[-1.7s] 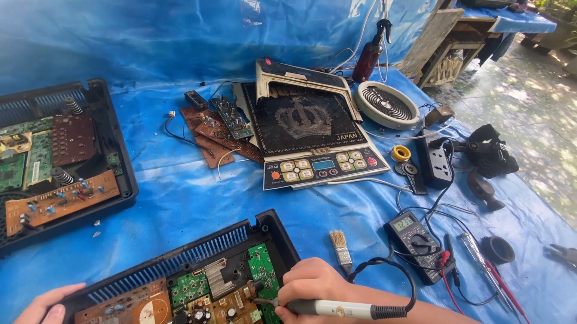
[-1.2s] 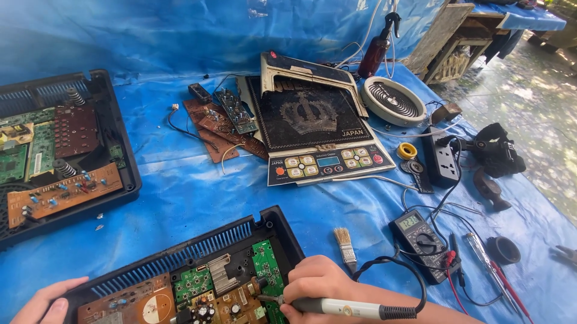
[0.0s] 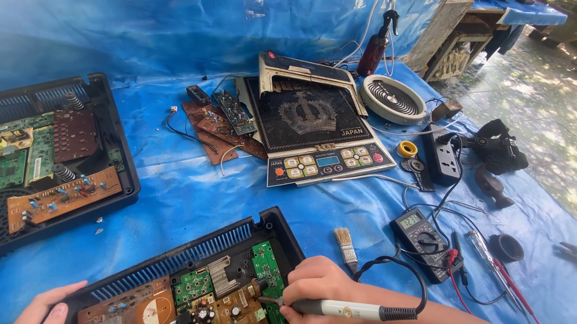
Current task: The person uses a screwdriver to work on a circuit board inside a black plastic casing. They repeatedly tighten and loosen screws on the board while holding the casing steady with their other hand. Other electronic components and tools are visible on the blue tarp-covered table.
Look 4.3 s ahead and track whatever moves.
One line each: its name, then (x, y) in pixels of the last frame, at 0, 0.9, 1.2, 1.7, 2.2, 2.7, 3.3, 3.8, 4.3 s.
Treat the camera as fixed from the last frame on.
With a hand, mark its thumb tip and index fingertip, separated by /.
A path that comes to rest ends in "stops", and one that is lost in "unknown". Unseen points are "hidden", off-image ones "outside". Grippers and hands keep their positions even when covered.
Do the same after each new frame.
left hand: (77, 292)/(89, 281) (72, 295)/(85, 281) (72, 296)/(85, 282) (71, 296)/(84, 282) (72, 299)/(87, 284) (56, 302)/(87, 280) (53, 308)/(85, 284) stops

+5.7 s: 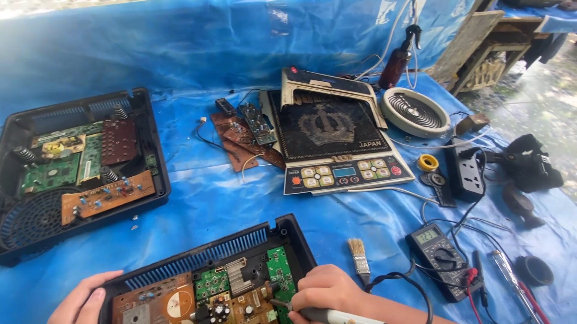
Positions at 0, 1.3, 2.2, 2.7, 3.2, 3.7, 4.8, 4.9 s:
white and gray soldering iron: (330, 317) (286, 308) hidden hidden (293, 308) (335, 311) (330, 313) (330, 313)
left hand: (106, 280)/(127, 275) (108, 279)/(121, 272) (108, 280)/(121, 272) (110, 278)/(128, 268) (98, 285)/(124, 272) (95, 289)/(121, 271) stops
right hand: (285, 310)/(294, 308) (292, 317)/(292, 309) (292, 310)/(296, 306) (293, 291)/(311, 297) (287, 312)/(299, 307) (294, 311)/(302, 306) (288, 313)/(298, 307) (288, 311)/(297, 307)

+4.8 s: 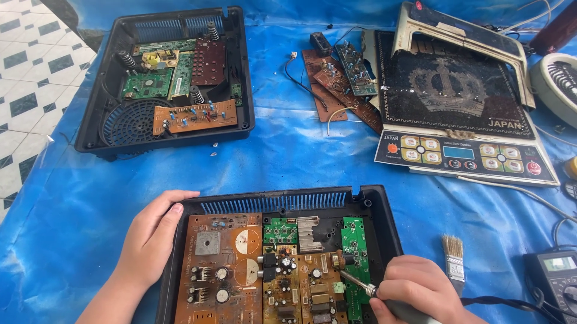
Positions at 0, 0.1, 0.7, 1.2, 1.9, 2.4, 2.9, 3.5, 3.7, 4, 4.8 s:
white and gray soldering iron: (422, 318) (422, 317) (369, 290) (362, 282) (353, 278) hidden hidden hidden hidden hidden (351, 274)
right hand: (366, 296)/(379, 294) (366, 294)/(378, 294) (362, 291)/(375, 292) (358, 292)/(370, 286) (360, 290)/(368, 285) (365, 272)/(369, 274) (358, 275)/(361, 272) (363, 279)/(364, 277) (358, 278)/(362, 275) (358, 277)/(363, 276) (364, 286)/(374, 283)

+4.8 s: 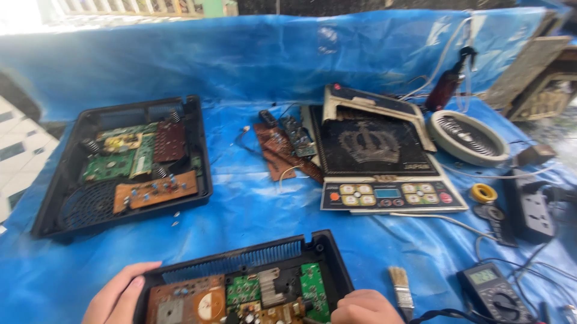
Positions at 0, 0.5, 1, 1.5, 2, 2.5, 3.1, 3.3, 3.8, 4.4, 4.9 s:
white and gray soldering iron: (312, 320) outside outside outside outside outside outside outside outside outside outside
left hand: (142, 272)/(166, 267) (137, 278)/(161, 266) (136, 281)/(161, 267) (136, 281)/(161, 267) (136, 282)/(160, 267) (136, 282)/(160, 268) (135, 284)/(160, 269) (135, 284)/(159, 269) (135, 283)/(159, 270) stops

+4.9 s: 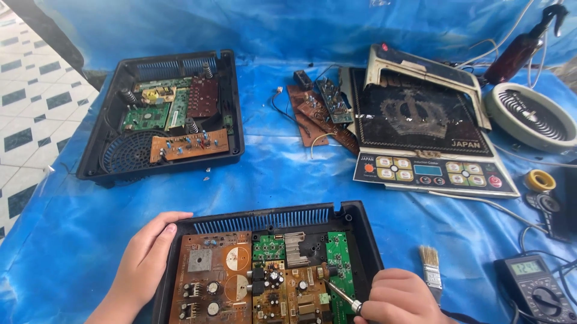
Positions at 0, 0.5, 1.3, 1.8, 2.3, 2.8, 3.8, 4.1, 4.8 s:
white and gray soldering iron: (360, 309) (378, 321) outside outside outside outside (429, 323) (413, 323) (367, 308)
right hand: (350, 317)/(365, 312) (349, 303)/(350, 287) (390, 311)/(423, 290) outside outside outside (373, 295)/(373, 310) (363, 299)/(362, 308) (342, 298)/(346, 304)

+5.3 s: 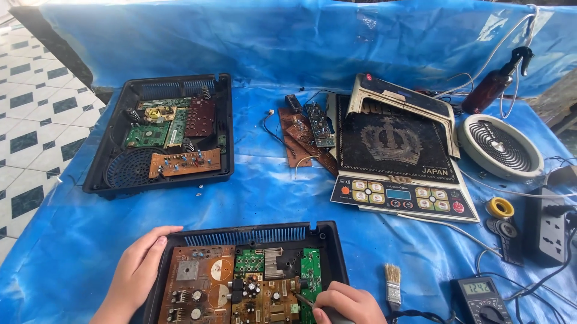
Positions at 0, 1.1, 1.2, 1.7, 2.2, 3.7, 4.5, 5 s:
white and gray soldering iron: (338, 318) (336, 312) (336, 312) (336, 312) (336, 312) (334, 310) stops

